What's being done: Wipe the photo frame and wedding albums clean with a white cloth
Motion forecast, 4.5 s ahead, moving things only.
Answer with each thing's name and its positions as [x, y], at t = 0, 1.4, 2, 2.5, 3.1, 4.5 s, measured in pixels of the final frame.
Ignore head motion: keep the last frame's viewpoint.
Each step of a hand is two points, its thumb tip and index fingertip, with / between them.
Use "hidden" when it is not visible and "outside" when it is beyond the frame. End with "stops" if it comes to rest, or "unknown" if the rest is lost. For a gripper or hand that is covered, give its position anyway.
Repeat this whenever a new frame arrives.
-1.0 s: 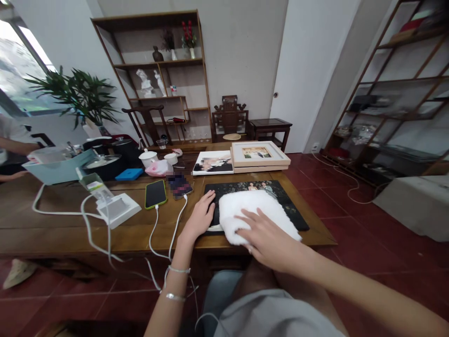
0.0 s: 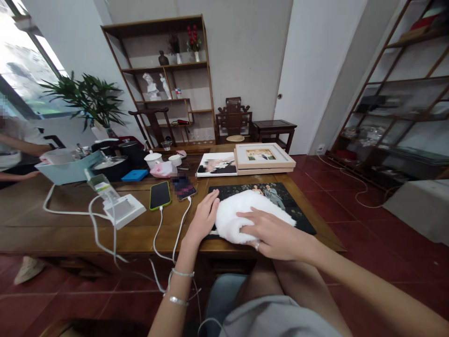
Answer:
white fluffy cloth: [250, 215] [296, 222] [283, 187] [285, 197] [296, 220] [279, 194]
right hand: [252, 242]/[242, 242] [299, 245]/[284, 243] [276, 198]/[272, 199] [284, 210]/[273, 209] [298, 243]/[287, 244] [271, 205]/[266, 206]

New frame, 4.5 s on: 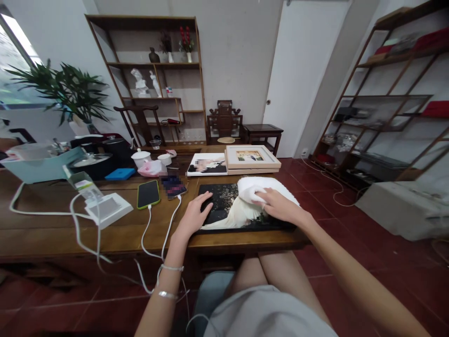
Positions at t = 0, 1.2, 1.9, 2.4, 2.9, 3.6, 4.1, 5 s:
white fluffy cloth: [265, 192] [261, 213] [250, 220] [244, 190] [248, 194] [252, 211] [234, 201] [219, 183]
left hand: [212, 203]/[214, 195] [213, 204]/[216, 198] [213, 203]/[216, 194] [210, 204]/[214, 196] [208, 205]/[214, 195] [208, 205]/[214, 195] [205, 195]/[209, 187] [214, 204]/[218, 196]
right hand: [258, 202]/[253, 203] [265, 239]/[250, 239] [244, 252]/[232, 245] [230, 203]/[225, 201] [238, 209]/[232, 206] [249, 235]/[238, 234] [221, 222]/[214, 218] [207, 190]/[205, 190]

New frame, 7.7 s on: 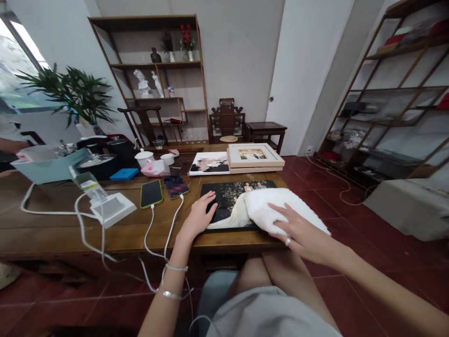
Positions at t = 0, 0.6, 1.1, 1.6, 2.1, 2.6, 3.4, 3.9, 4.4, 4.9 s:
white fluffy cloth: [282, 212] [270, 181] [270, 208] [258, 186] [254, 192] [253, 210] [246, 190] [246, 201] [243, 195] [252, 185]
right hand: [276, 234]/[272, 236] [258, 189]/[253, 188] [266, 229]/[258, 230] [246, 200]/[241, 197] [245, 205]/[238, 203] [243, 234]/[234, 231] [230, 203]/[229, 201] [236, 219]/[230, 217] [232, 214]/[227, 212] [239, 192]/[235, 192]

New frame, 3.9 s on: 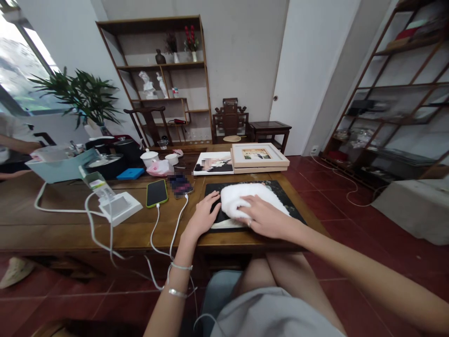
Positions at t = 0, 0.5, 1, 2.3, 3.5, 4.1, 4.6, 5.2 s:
white fluffy cloth: [251, 201] [247, 195] [257, 185] [238, 200] [283, 210] [274, 186] [269, 194] [287, 212]
left hand: [220, 204]/[224, 197] [218, 203]/[223, 197] [218, 203]/[223, 196] [210, 193]/[211, 181] [220, 204]/[220, 193] [215, 200]/[220, 194] stops
right hand: [241, 219]/[235, 217] [237, 213]/[231, 212] [244, 192]/[240, 192] [228, 222]/[223, 222] [286, 237]/[283, 241] [267, 201]/[262, 199] [265, 210]/[259, 209] [285, 237]/[281, 240]

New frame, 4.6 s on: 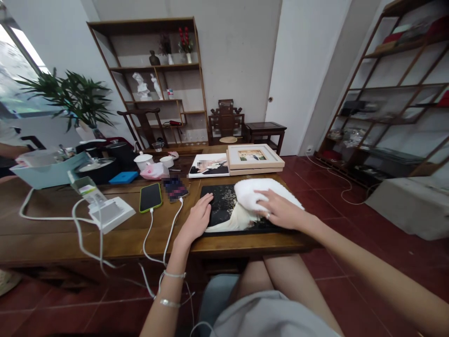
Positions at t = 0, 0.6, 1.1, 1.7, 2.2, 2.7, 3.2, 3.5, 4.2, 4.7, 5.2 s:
white fluffy cloth: [265, 196] [283, 214] [270, 186] [293, 221] [266, 181] [281, 222] [259, 184] [263, 214] [252, 193] [242, 192] [248, 215]
right hand: [261, 212]/[255, 212] [281, 240]/[277, 243] [259, 195]/[255, 194] [293, 249]/[289, 252] [258, 186]/[255, 186] [277, 252]/[273, 254] [247, 194]/[243, 193] [256, 240]/[249, 241] [239, 209]/[234, 206] [229, 206]/[225, 204] [243, 241]/[233, 241]

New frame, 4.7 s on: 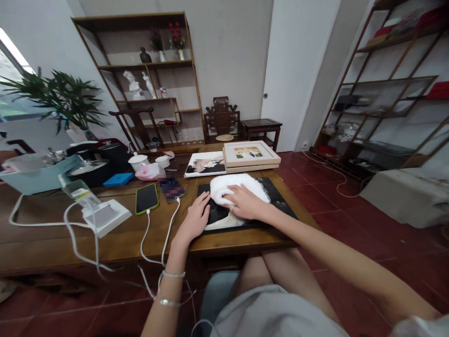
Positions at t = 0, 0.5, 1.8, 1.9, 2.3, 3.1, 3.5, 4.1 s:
white fluffy cloth: [239, 190] [245, 213] [243, 184] [231, 180] [224, 183] [272, 208] [263, 179] [289, 219]
right hand: [226, 205]/[222, 202] [241, 239]/[231, 239] [228, 191]/[228, 192] [217, 186]/[217, 188] [213, 191]/[212, 191] [270, 228]/[264, 229] [254, 184]/[251, 184] [292, 248]/[291, 253]

